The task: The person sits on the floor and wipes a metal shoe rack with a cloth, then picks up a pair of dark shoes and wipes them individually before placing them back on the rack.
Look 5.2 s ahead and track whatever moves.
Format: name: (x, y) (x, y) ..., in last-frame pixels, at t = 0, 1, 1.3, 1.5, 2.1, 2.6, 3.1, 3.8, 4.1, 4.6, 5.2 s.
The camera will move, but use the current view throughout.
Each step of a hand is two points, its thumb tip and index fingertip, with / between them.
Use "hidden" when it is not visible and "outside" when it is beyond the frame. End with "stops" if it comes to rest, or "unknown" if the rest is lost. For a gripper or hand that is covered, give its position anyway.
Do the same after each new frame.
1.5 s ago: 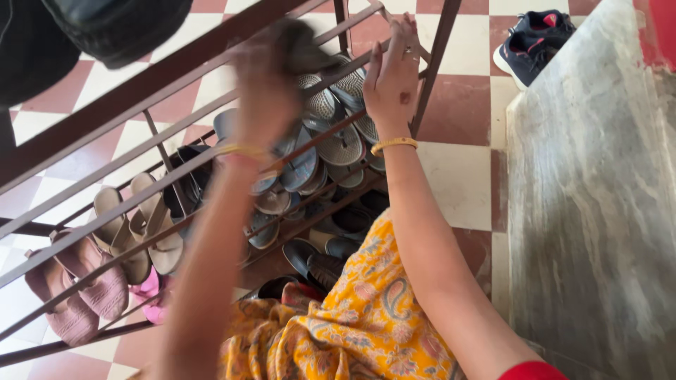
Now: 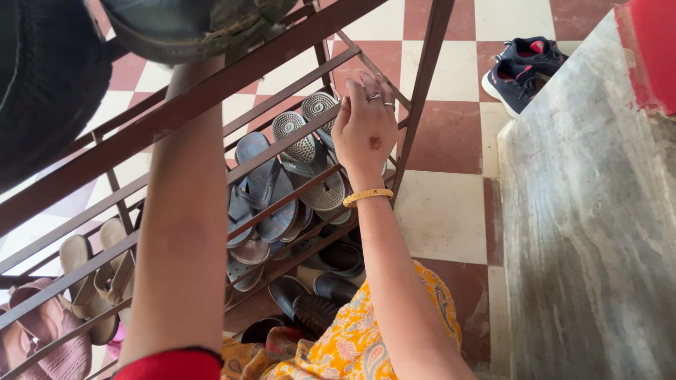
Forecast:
grey-green cleaning cloth: hidden hidden (228, 57) (168, 130) (316, 63) (380, 100) (188, 257) (223, 251) (250, 176) (348, 94) (276, 125)
left hand: (262, 67)/(275, 46) (256, 60)/(265, 41) (241, 80)/(248, 64) (246, 75)/(252, 60) (341, 91)/(354, 75) (351, 103)/(366, 86) (162, 253)/(185, 218) (217, 213)/(212, 203) (227, 194)/(200, 157) (249, 277)/(197, 213) (243, 282)/(204, 226)
right hand: (351, 99)/(351, 81) (357, 97)/(353, 81) (354, 101)/(351, 87) (349, 101)/(358, 79) (356, 108)/(386, 69) (434, 131)/(421, 98) (400, 137)/(370, 135) (272, 264)/(284, 177) (269, 191)/(270, 128) (294, 133)/(269, 110) (277, 108)/(272, 97)

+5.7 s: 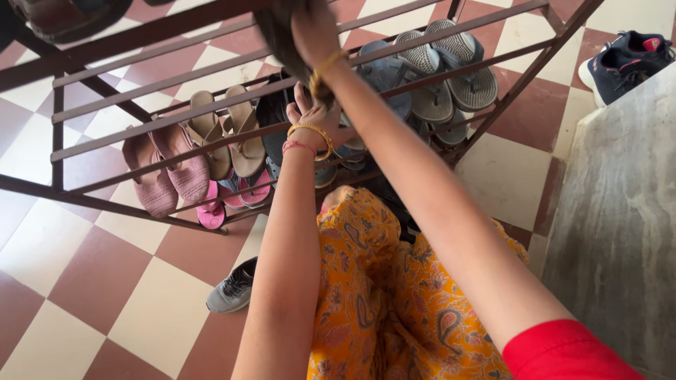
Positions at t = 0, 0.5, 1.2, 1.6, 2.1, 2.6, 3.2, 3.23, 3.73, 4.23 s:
grey-green cleaning cloth: (283, 40) (329, 40) (394, 40) (403, 27) (482, 3) (445, 5) (550, 63) (540, 60) (367, 50) (414, 46)
left hand: (361, 133)/(345, 87) (360, 136)/(342, 93) (355, 134)/(338, 93) (356, 133)/(340, 90) (355, 132)/(337, 88) (357, 135)/(338, 89) (352, 135)/(330, 93) (352, 135)/(330, 93) (354, 135)/(332, 93) (353, 135)/(334, 88)

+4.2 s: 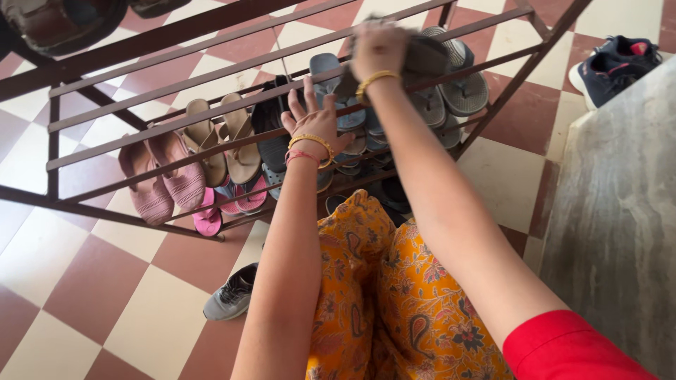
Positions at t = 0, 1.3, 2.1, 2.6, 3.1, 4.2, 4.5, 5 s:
grey-green cleaning cloth: (410, 55) hidden (437, 20) (449, 17) (426, 22) (402, 53) (289, 112) (300, 62)
left hand: (350, 142)/(331, 95) (348, 88)/(289, 58) (420, 60)/(430, 21) (431, 30)/(426, 32) (414, 5)/(410, 6) (379, 81)/(394, 74) (259, 134)/(273, 120) (299, 80)/(294, 64)

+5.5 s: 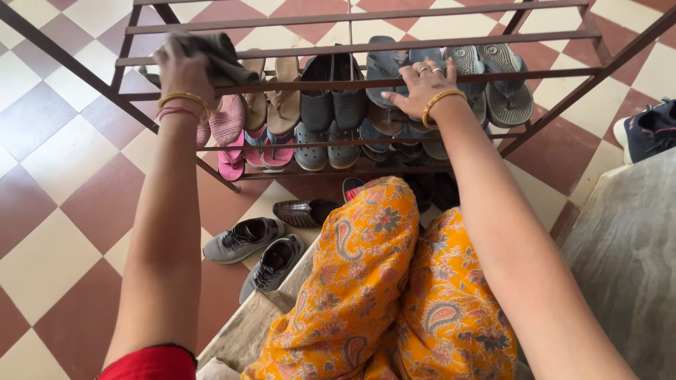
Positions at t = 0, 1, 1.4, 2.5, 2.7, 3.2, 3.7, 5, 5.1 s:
grey-green cleaning cloth: (213, 58) (256, 18) (477, 48) (518, 56) (545, 55) (445, 48) (579, 53) (488, 61) (483, 59)
left hand: (217, 71)/(216, 55) (238, 33)/(233, 11) (444, 50)/(465, 30) (495, 67)/(503, 41) (472, 84)/(470, 51) (432, 69)/(432, 39) (420, 76)/(393, 54) (424, 72)/(399, 65) (424, 71)/(400, 64)
right hand: (385, 94)/(403, 68) (389, 102)/(407, 73) (410, 93)/(420, 73) (536, 55)/(561, 43) (588, 53)/(624, 45) (462, 47)/(470, 42) (523, 66)/(544, 54) (426, 39)/(430, 42) (452, 22)/(457, 28)

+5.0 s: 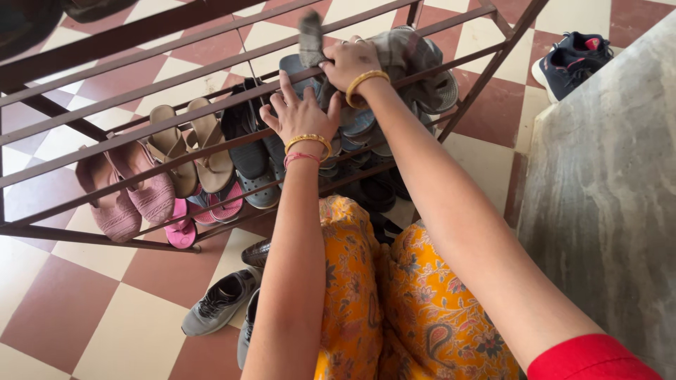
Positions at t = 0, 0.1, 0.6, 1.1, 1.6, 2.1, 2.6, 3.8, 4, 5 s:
grey-green cleaning cloth: (396, 58) (391, 57) (340, 73) (327, 61) (315, 75) (297, 62) (379, 40) (297, 55) (363, 42) (314, 73)
left hand: (336, 97)/(310, 96) (336, 96)/(311, 95) (337, 97)/(312, 97) (334, 95)/(308, 99) (333, 96)/(303, 93) (292, 96)/(273, 53) (354, 68)/(373, 36) (285, 51)/(265, 34) (359, 50)/(355, 22) (369, 54)/(366, 44)
right hand: (328, 59)/(334, 59) (346, 34)/(355, 36) (343, 52)/(339, 61) (355, 27)/(346, 20) (322, 64)/(317, 60) (343, 54)/(346, 49) (382, 88)/(384, 62) (387, 86)/(387, 46) (381, 86)/(382, 52) (378, 85)/(380, 46)

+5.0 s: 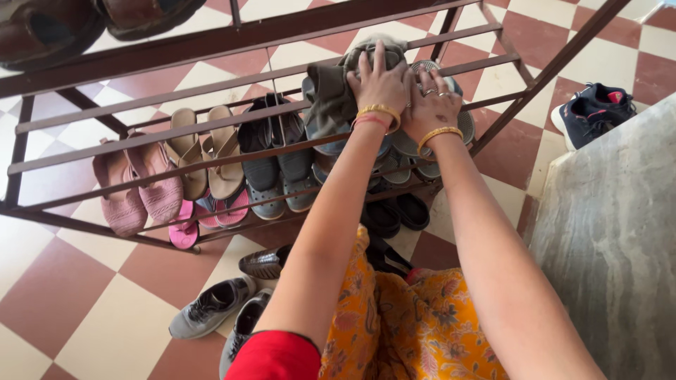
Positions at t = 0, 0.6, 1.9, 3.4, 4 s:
grey-green cleaning cloth: (346, 84) (289, 60) (274, 79) (273, 107) (278, 110)
left hand: (402, 76)/(400, 66) (288, 66)/(273, 60) (256, 74)/(252, 64) (328, 92)/(322, 92) (327, 91)/(315, 97)
right hand: (405, 107)/(413, 70) (410, 107)/(413, 69) (412, 106)/(413, 69) (416, 90)/(424, 59) (426, 72)/(432, 55)

